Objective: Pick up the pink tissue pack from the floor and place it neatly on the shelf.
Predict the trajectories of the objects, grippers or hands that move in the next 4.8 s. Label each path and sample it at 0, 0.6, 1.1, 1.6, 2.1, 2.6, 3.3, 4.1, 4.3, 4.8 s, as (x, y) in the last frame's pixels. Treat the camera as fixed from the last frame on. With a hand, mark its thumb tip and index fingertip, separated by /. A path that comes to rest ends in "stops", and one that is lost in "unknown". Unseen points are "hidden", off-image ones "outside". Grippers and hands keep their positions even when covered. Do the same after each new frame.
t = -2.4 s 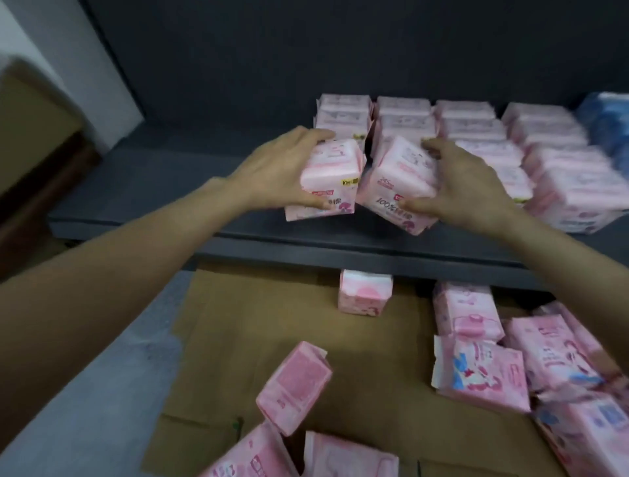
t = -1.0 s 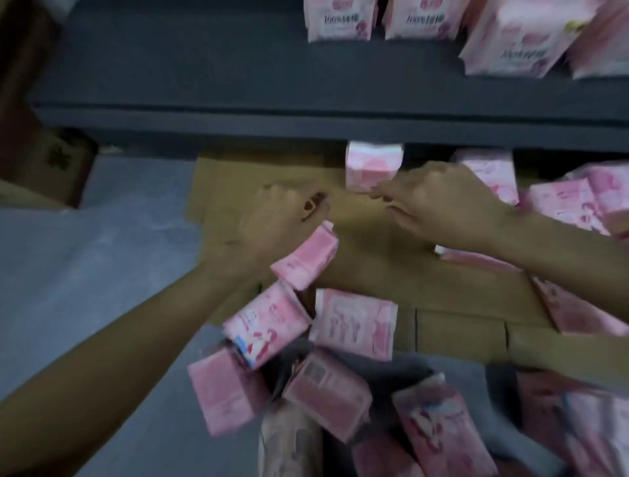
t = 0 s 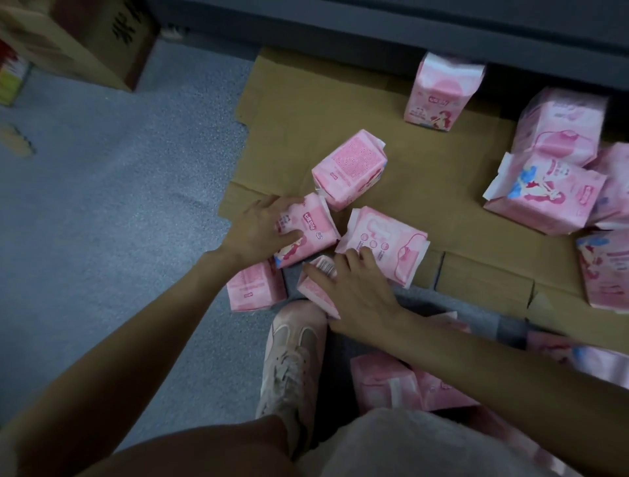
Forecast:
pale pink cotton tissue pack: (320, 285) (406, 246) (371, 236) (471, 151) outside outside outside stops
pale pink cotton tissue pack: hidden (508, 435) (508, 435) (508, 435) (508, 435) (508, 435) (508, 435) (508, 435) (500, 437) (603, 358)
pink mermaid tissue pack: (385, 245) (444, 194) (443, 204) stops
pink mermaid tissue pack: (305, 230) (300, 228) (339, 208) stops
pink mermaid tissue pack: (255, 286) (255, 286) (275, 263) (295, 264) stops
left hand: (299, 235)/(299, 199) (282, 201)/(280, 188) (289, 260)/(271, 220) (441, 168)/(448, 98) outside outside (566, 61)/(594, 45) (596, 405)/(625, 347) (577, 378)/(606, 345) (530, 357)/(610, 314)
right hand: (329, 330)/(319, 269) (412, 282)/(401, 221) (376, 261)/(368, 202) (471, 180)/(497, 99) outside outside (605, 212)/(593, 192) (593, 447)/outside (499, 470)/(554, 429) outside

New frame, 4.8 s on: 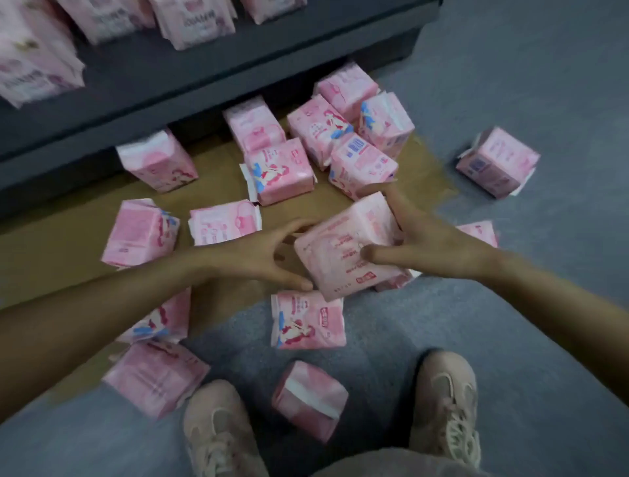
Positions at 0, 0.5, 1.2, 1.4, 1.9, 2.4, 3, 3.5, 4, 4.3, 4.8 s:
pale pink cotton tissue pack: (349, 246) (151, 179) (95, 22) (99, 25) (104, 30) stops
pink mermaid tissue pack: (140, 234) (140, 234) (140, 234) (140, 234) (140, 234) (147, 221) (61, 217) outside outside outside outside
pink mermaid tissue pack: (225, 222) (225, 222) (225, 222) (225, 222) (225, 222) (207, 232) (159, 206) outside outside outside outside
left hand: (314, 286)/(328, 220) (116, 211)/(97, 149) (12, 80)/outside (15, 74)/outside (16, 67)/outside (172, 233)/(124, 200) (75, 227)/(21, 180) outside outside outside outside
right hand: (354, 254)/(355, 200) (174, 174)/(145, 138) (137, 37)/outside (133, 68)/(105, 0) (144, 80)/(115, 37) (226, 260)/(199, 214) (150, 217)/(149, 175) outside outside outside outside

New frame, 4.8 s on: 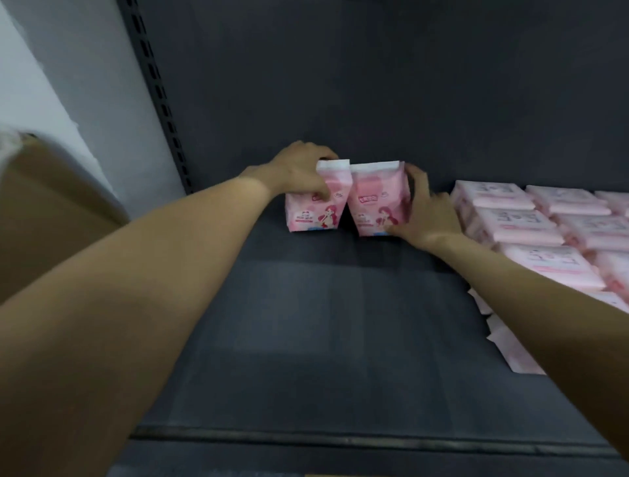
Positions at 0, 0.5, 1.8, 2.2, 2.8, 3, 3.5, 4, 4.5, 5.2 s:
pink mermaid tissue pack: (318, 197) (340, 200) (329, 190) stops
pink mermaid tissue pack: (378, 199) (402, 203) (408, 198) stops
pink mermaid tissue pack: outside outside outside outside outside outside outside outside (348, 241) (342, 230)
pink mermaid tissue pack: outside outside outside outside outside outside outside outside (447, 268) (403, 238)
left hand: (329, 195)/(333, 159) (347, 196)/(345, 173) outside outside outside outside outside outside (356, 270)/(351, 200) (344, 239)/(353, 187)
right hand: (383, 225)/(406, 171) (408, 217)/(418, 176) outside unknown

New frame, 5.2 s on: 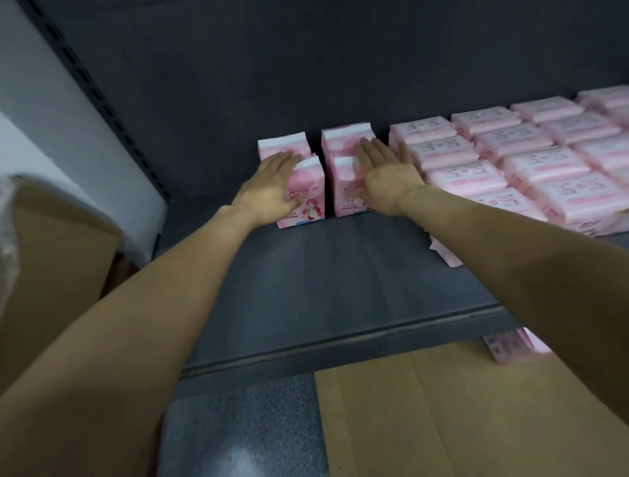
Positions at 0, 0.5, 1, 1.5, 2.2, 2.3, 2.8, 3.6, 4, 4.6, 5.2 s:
pink mermaid tissue pack: (302, 192) (288, 186) stops
pink mermaid tissue pack: (350, 185) (357, 174) stops
pink mermaid tissue pack: (517, 344) (517, 344) (517, 344) (560, 352) (496, 394) (501, 399) (366, 314) (305, 218) (289, 221) stops
pink mermaid tissue pack: outside outside outside outside outside outside (521, 360) (360, 208) (366, 205) stops
left hand: (300, 198)/(297, 151) (471, 295)/(480, 266) (576, 384)/(567, 320) (578, 385)/(578, 335) (535, 434)/(517, 359) (549, 446)/(525, 368) (419, 367)/(391, 275) (294, 243)/(300, 183) (405, 260)/(415, 226) outside outside
right hand: (363, 185)/(359, 140) (581, 340)/(565, 336) outside outside outside outside (535, 377)/(510, 288) (366, 223)/(353, 171) (435, 271)/(417, 212) outside outside

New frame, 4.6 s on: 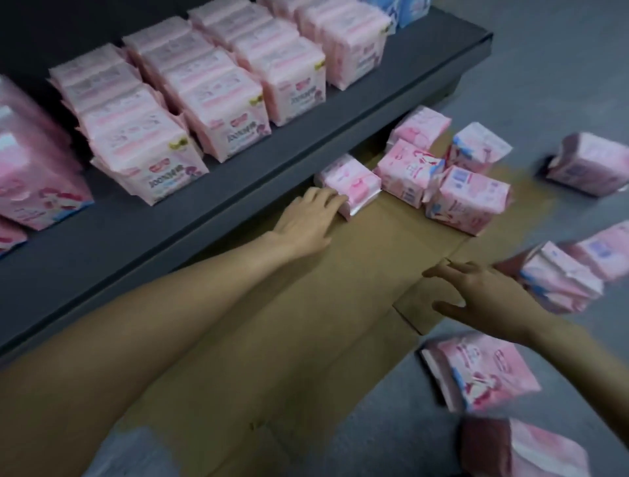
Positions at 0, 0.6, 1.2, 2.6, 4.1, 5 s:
pink mermaid tissue pack: (349, 184) (354, 196) (331, 278) (127, 310) hidden hidden
pink mermaid tissue pack: (481, 370) (467, 387) (460, 381) (270, 312) (61, 207) (61, 207)
pink mermaid tissue pack: (524, 448) (524, 448) (524, 448) (524, 448) (524, 448) (468, 331)
left hand: (330, 232)/(345, 191) (351, 210)/(380, 178) (333, 307)/(347, 250) (109, 346)/(105, 252) (391, 345)/(391, 323) (470, 354)/(452, 293)
right hand: (427, 301)/(417, 270) (473, 404)/(431, 330) (479, 417)/(431, 332) (255, 342)/(248, 274) (481, 345)/(473, 311) (542, 303)/(575, 257)

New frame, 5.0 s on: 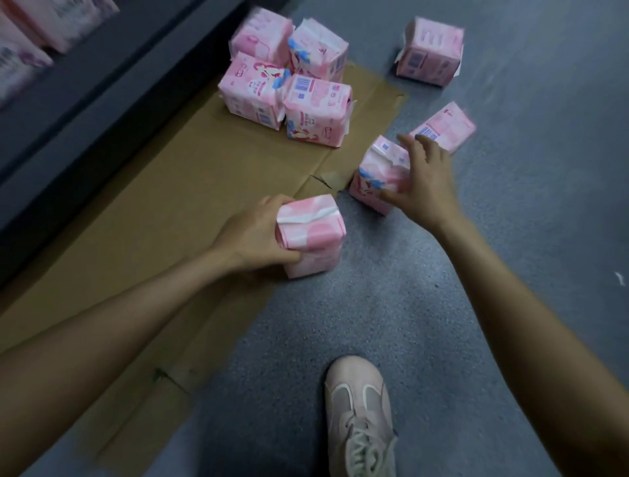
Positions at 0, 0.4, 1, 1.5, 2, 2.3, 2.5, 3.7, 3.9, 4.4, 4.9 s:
pink mermaid tissue pack: (311, 235) (245, 231) (150, 271) (115, 269) outside outside outside outside outside outside outside
pink mermaid tissue pack: (381, 174) (335, 189) (277, 226) (251, 237) outside outside outside outside outside outside outside
left hand: (305, 255)/(297, 205) (243, 246)/(230, 201) (151, 295)/(130, 222) (163, 275)/(153, 261) outside unknown
right hand: (379, 192)/(401, 141) (329, 208)/(347, 154) (273, 259)/(298, 195) (263, 268)/(269, 218) outside outside outside outside unknown

